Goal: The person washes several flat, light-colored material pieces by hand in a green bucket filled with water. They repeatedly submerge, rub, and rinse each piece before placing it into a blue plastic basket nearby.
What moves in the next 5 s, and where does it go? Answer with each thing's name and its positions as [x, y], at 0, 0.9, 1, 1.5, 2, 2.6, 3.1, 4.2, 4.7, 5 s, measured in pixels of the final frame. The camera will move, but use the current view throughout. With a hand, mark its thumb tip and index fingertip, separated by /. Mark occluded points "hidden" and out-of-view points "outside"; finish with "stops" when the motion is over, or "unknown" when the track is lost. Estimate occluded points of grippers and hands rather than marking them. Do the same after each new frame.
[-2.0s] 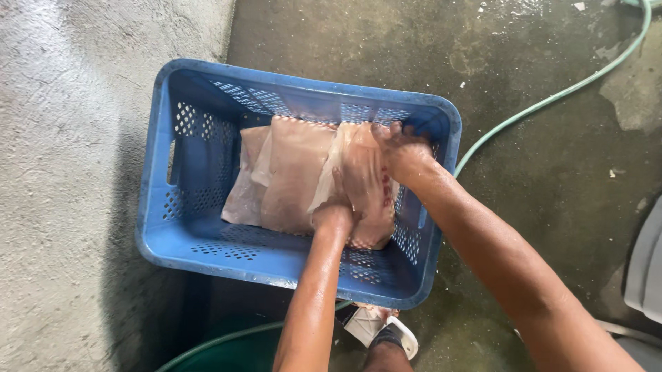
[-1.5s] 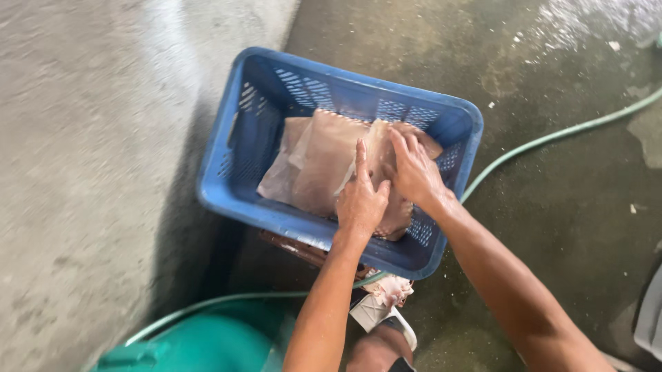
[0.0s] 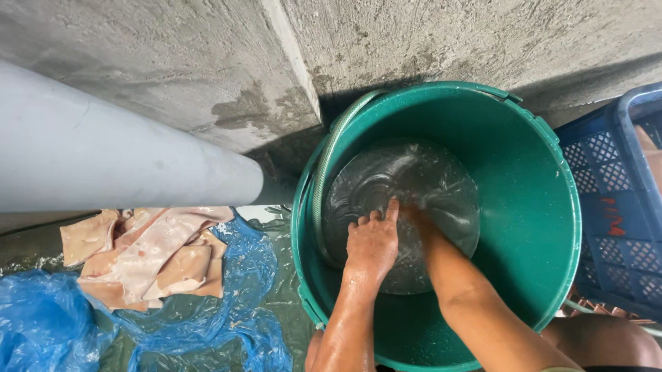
pork skin piece with red smear: hidden [420, 206] [441, 213] [471, 234] [390, 224] [388, 239] [414, 244] [377, 252] [400, 339] [400, 339]
pork skin piece stamped 2208549: hidden hidden hidden hidden hidden hidden hidden [423, 166] [389, 171] [400, 190]
left hand: [385, 235]/[391, 197] [388, 203]/[361, 185] [393, 194]/[359, 181] [439, 197]/[432, 185] [392, 176]/[385, 178] [383, 220]/[377, 221] [423, 247]/[424, 239] [377, 227]/[367, 220] [360, 198]/[369, 177] [380, 189]/[368, 195]
right hand: [388, 213]/[405, 193] [422, 184]/[414, 181] [464, 202]/[454, 196] [525, 149]/[518, 136] [396, 181]/[388, 165] [383, 212]/[381, 199] [428, 200]/[431, 191] [443, 157]/[437, 148] [422, 161]/[404, 158] [426, 159]/[434, 149]

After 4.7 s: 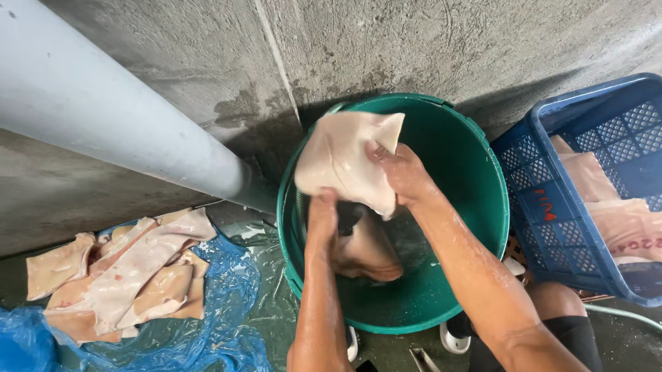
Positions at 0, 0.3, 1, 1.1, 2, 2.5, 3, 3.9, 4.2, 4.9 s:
pork skin piece with red smear: [366, 253] [366, 253] [366, 253] [366, 253] [366, 253] [366, 253] [366, 253] [366, 253] [366, 253] [351, 213]
pork skin piece stamped 2208549: [350, 160] [365, 191] [351, 216] [345, 209] [351, 192] [347, 177] [383, 206] [275, 173] [284, 186] [289, 198]
left hand: [328, 182]/[336, 171] [347, 187]/[338, 196] [363, 226]/[346, 222] [358, 226]/[342, 224] [355, 196]/[349, 199] [393, 193]/[390, 190] [315, 209]/[351, 190] [283, 240]/[271, 219] [267, 226]/[240, 223] [308, 239]/[266, 217]
right hand: [372, 147]/[360, 149] [384, 162]/[390, 155] [366, 198]/[365, 187] [350, 204]/[350, 191] [366, 209]/[368, 168] [375, 209]/[396, 166] [380, 167]/[369, 167] [250, 134]/[247, 120] [285, 144]/[285, 133] [358, 201]/[356, 198]

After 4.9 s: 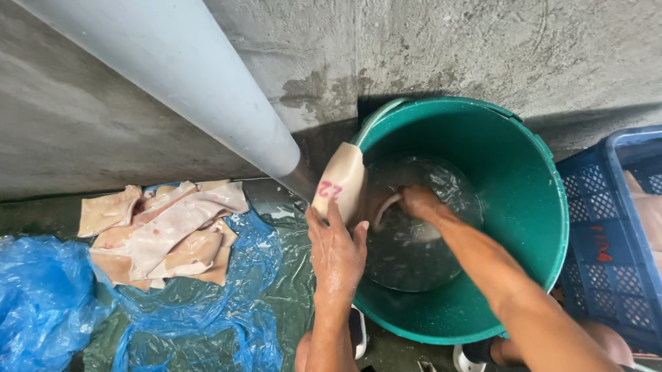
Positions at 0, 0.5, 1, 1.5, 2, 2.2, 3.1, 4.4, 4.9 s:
pork skin piece with red smear: [398, 210] [454, 200] [417, 239] [396, 217] [429, 212] [462, 184] [438, 233] [401, 221] [410, 213]
pork skin piece stamped 2208549: [341, 184] [340, 188] [340, 188] [340, 188] [340, 188] [340, 188] [340, 188] [332, 202] [398, 178]
left hand: [363, 227]/[326, 198] [329, 202]/[307, 195] [388, 180]/[402, 190] [415, 245]/[403, 243] [427, 205]/[416, 204] [429, 209]/[432, 199] [435, 228]/[427, 212] [405, 215]/[390, 192] [392, 205]/[380, 193]
right hand: [404, 199]/[401, 196] [467, 177]/[452, 172] [431, 266]/[426, 264] [396, 205]/[402, 204] [446, 176]/[428, 198] [454, 214]/[454, 166] [384, 216]/[347, 165] [330, 197]/[333, 192] [499, 144]/[485, 145]

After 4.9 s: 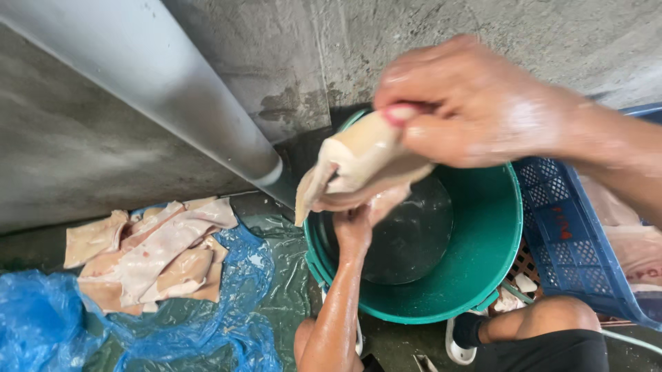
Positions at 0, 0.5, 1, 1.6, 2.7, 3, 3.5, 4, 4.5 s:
pork skin piece with red smear: [381, 202] [383, 184] [396, 196] [507, 205] [568, 198] [624, 187] [583, 162] stops
pork skin piece stamped 2208549: [357, 165] [436, 250] [417, 212] [529, 246] [624, 181] [612, 191] [597, 208] [603, 192] [603, 192]
left hand: [367, 199]/[356, 190] [375, 197]/[373, 190] [416, 222]/[408, 190] [516, 256]/[520, 175] [570, 192]/[579, 170] [619, 202]/[628, 166] [599, 215]/[604, 175] [644, 198]/[655, 157] [505, 173]/[511, 132]
right hand: [408, 122]/[402, 124] [440, 211]/[436, 209] [443, 198]/[441, 190] [645, 244]/[654, 221] [660, 184]/outside [657, 190]/[661, 182] [647, 204]/outside [651, 189]/outside [518, 164]/[521, 137]

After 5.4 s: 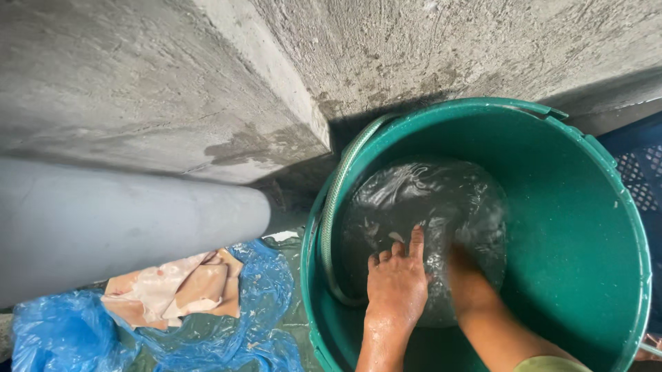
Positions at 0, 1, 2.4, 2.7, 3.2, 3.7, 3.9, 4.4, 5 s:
small white scrap of fat: hidden hidden [385, 245] [382, 244] [377, 243] [403, 251] [396, 252] [394, 239] [437, 248]
left hand: [426, 275]/[415, 226] [397, 253]/[374, 218] [352, 223]/[384, 211] [345, 224]/[367, 231] [376, 239]/[374, 221] [388, 230]/[399, 223] [381, 230]/[391, 223] [378, 232]/[389, 221] [412, 237]/[430, 230]
right hand: [462, 225]/[453, 210] [453, 186]/[438, 183] [405, 236]/[386, 236] [452, 153]/[442, 154] [431, 213]/[421, 219] [458, 192]/[443, 187] [498, 180]/[489, 177] [465, 160]/[457, 160] [449, 250]/[440, 234]

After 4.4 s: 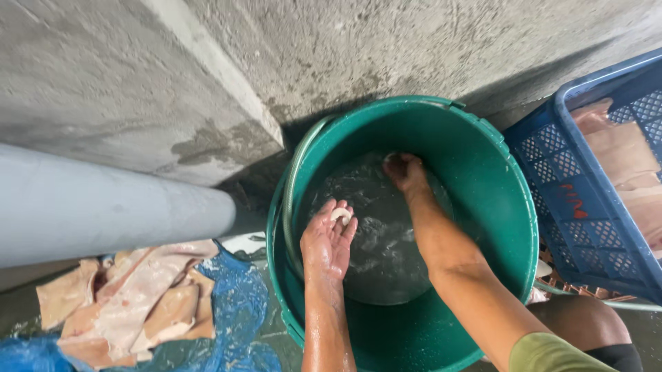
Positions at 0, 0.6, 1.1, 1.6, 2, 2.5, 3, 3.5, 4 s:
blue plastic basket: [592, 178] [592, 178] [592, 178] [592, 178] [592, 178] [584, 192] [587, 189] [590, 198] [550, 210]
small white scrap of fat: [340, 215] [372, 215] [519, 225] hidden hidden hidden hidden hidden hidden
left hand: [325, 210]/[335, 201] [351, 209]/[366, 202] [507, 229]/[499, 207] [604, 300]/[599, 289] [590, 286]/[584, 280] [610, 270]/[602, 268] [580, 244]/[536, 230] [566, 218]/[537, 200] [556, 222]/[530, 200]
right hand: [403, 152]/[397, 152] [381, 213]/[373, 202] [544, 238]/[540, 228] [566, 313]/[565, 309] [577, 315]/[569, 306] [617, 278]/[620, 290] [618, 273]/[616, 287] [651, 271]/[655, 272] outside

